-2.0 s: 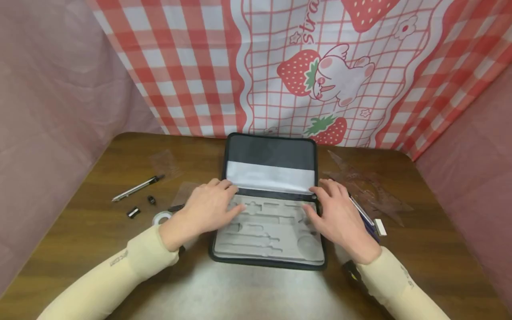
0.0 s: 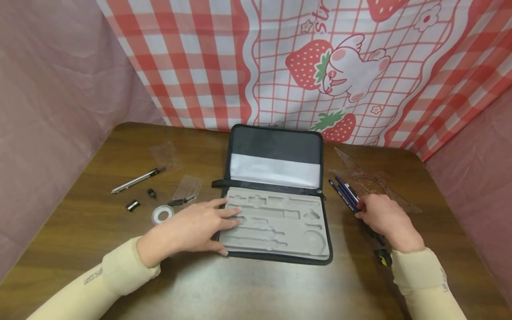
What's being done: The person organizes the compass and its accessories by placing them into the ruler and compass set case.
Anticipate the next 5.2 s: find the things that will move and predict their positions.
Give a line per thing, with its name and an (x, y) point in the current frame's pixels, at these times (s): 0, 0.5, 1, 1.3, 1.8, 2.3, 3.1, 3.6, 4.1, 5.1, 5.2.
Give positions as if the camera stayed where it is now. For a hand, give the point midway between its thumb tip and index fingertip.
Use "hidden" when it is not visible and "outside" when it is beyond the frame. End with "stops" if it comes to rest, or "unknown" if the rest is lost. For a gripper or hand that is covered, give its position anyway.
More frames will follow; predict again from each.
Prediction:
blue wooden pencil: (348, 204) (348, 205) (350, 216) (351, 211) (348, 193) (282, 214) (262, 210) stops
left hand: (240, 236) (245, 219) (245, 214) (242, 210) (242, 210) (246, 209) (236, 215) (238, 218) (242, 219) stops
right hand: (360, 213) (361, 217) (359, 229) (358, 218) (361, 204) (301, 213) (279, 212) (277, 210) (283, 208) (355, 203) (354, 202)

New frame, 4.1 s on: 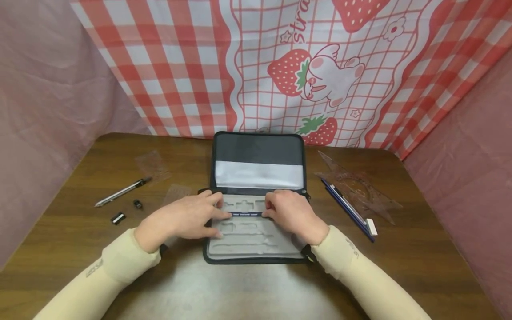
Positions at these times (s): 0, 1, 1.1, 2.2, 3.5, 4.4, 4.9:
blue wooden pencil: (345, 208) (345, 208) (330, 192) (323, 193) (254, 212) (245, 216) (251, 216)
right hand: (272, 212) (341, 203) (340, 202) (330, 206) (260, 215) (253, 214) (266, 221)

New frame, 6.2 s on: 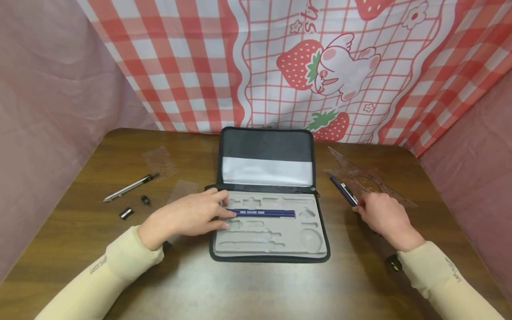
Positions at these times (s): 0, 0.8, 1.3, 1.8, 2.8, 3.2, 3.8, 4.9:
blue wooden pencil: (350, 201) (344, 201) (320, 196) (267, 214) (254, 210) (254, 210) (258, 209) (258, 209)
right hand: (359, 210) (349, 207) (328, 198) (286, 208) (265, 210) (266, 213) (289, 216) (288, 220)

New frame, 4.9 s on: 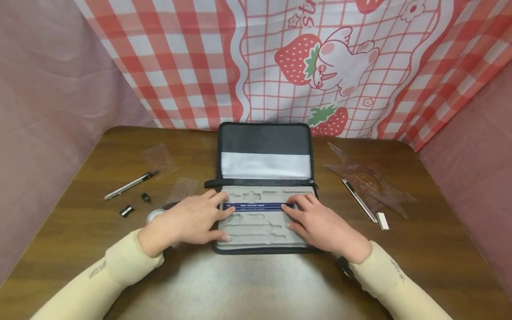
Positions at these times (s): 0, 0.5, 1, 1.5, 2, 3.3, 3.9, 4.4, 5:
silver mechanical pencil: (359, 201) (359, 201) (358, 200) (353, 201) (351, 206) (303, 184) (275, 168) (275, 191) (276, 192)
left hand: (237, 223) (240, 221) (240, 220) (240, 220) (239, 219) (240, 214) (270, 181) (264, 198) (261, 204)
right hand: (288, 215) (291, 212) (352, 193) (348, 193) (343, 197) (329, 182) (288, 169) (278, 190) (275, 191)

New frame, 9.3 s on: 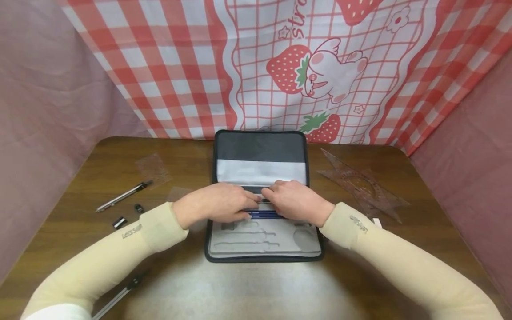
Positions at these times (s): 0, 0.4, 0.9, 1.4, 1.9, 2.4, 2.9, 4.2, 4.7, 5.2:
silver mechanical pencil: (266, 200) (270, 202) (269, 201) (271, 201) (270, 202) (274, 195) (269, 198) (273, 207) (274, 207) (285, 203)
left hand: (259, 211) (259, 212) (260, 210) (260, 209) (259, 209) (263, 205) (262, 201) (264, 224) (265, 225) (271, 220)
right hand: (274, 201) (276, 202) (277, 202) (278, 202) (280, 203) (283, 196) (278, 198) (279, 207) (284, 208) (302, 207)

